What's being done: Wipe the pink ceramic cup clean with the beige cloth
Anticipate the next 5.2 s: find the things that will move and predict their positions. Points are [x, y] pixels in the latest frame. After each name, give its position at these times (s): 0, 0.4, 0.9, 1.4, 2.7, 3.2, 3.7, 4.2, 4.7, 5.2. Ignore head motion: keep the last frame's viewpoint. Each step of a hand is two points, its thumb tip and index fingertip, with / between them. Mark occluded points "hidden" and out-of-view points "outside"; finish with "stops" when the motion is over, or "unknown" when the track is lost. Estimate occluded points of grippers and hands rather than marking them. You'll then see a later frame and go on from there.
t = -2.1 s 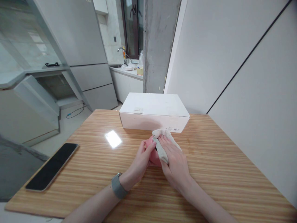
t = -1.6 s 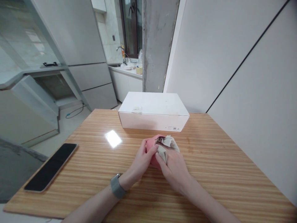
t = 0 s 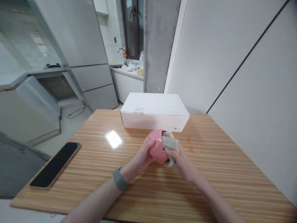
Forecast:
pink ceramic cup: [159, 147] [156, 147] [155, 147] [156, 147] [159, 140] [153, 142] [155, 140] [155, 142] [158, 141] [158, 142]
beige cloth: [170, 146] [166, 146] [164, 148] [166, 146] [167, 142] [160, 145] [161, 142] [163, 143] stops
left hand: [155, 139]/[164, 138] [152, 138]/[162, 137] [150, 137]/[160, 137] [148, 136]/[162, 141] [150, 137]/[160, 136] [144, 131]/[154, 136] [146, 133]/[155, 133] [148, 134]/[156, 136] [148, 134]/[157, 137] [150, 134]/[160, 135]
right hand: [168, 149]/[160, 145] [162, 160]/[155, 154] [162, 164]/[151, 154] [163, 161]/[158, 160] [161, 154]/[153, 137] [153, 162]/[143, 144] [154, 156]/[146, 139] [159, 155]/[148, 145] [159, 155]/[151, 149] [160, 157]/[154, 153]

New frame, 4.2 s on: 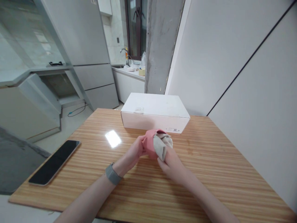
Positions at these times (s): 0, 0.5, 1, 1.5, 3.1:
left hand: [147, 134]/[156, 137] [148, 135]/[157, 138] [150, 135]/[160, 136] [150, 136]/[159, 137] [152, 138]/[158, 133]
right hand: [158, 156]/[148, 145] [159, 155]/[151, 149] [159, 157]/[153, 153] [157, 157]/[150, 142] [160, 156]/[153, 152]

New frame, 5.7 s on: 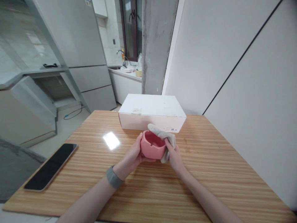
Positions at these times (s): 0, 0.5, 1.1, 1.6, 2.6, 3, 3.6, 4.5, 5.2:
pink ceramic cup: [153, 146] [157, 147] [151, 141] [157, 154] [157, 147] [158, 150] [158, 147] stops
beige cloth: [166, 139] [170, 137] [165, 139] [169, 139] [167, 135] [166, 136] [167, 133] stops
left hand: [143, 133]/[153, 137] [147, 135]/[156, 137] [145, 135]/[150, 132] [149, 137]/[157, 141] [148, 137]/[157, 138] [149, 138]/[158, 143] [150, 138]/[158, 140] [152, 142]/[157, 141] [150, 141]/[152, 143]
right hand: [164, 137]/[159, 136] [170, 136]/[166, 134] [164, 140]/[161, 135] [165, 142]/[164, 137] [168, 137]/[165, 131] [172, 133]/[166, 133] [171, 137]/[165, 133] stops

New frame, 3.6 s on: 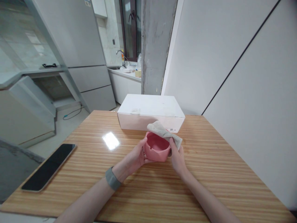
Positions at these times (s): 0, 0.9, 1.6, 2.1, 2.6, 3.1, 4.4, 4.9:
pink ceramic cup: [157, 147] [157, 146] [156, 145] [160, 152] [155, 145] [160, 152] [160, 153] [153, 143]
beige cloth: [165, 133] [165, 133] [163, 132] [167, 134] [162, 132] [167, 134] [167, 134] [171, 135]
left hand: [149, 138]/[157, 140] [151, 142]/[156, 141] [148, 142]/[151, 144] [149, 142]/[157, 148] [149, 141]/[154, 140] [150, 141]/[159, 147] [151, 143]/[159, 143] [144, 135]/[151, 133]

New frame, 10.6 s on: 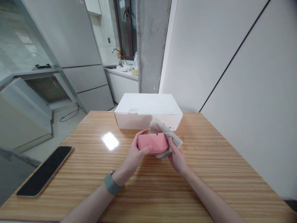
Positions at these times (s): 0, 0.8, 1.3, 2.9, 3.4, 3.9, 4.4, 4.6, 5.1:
pink ceramic cup: [153, 143] [160, 142] [154, 144] [153, 142] [157, 140] [155, 141] [152, 142] [150, 143] [161, 138]
beige cloth: hidden hidden [167, 135] [168, 135] [172, 135] [169, 139] [167, 137] [161, 140] [174, 134]
left hand: [152, 145]/[147, 131] [153, 144]/[148, 132] [153, 147]/[147, 133] [151, 144]/[148, 134] [144, 135]/[152, 135] [147, 138]/[153, 133] [150, 140]/[148, 134] [150, 140]/[146, 134] [154, 143]/[150, 132]

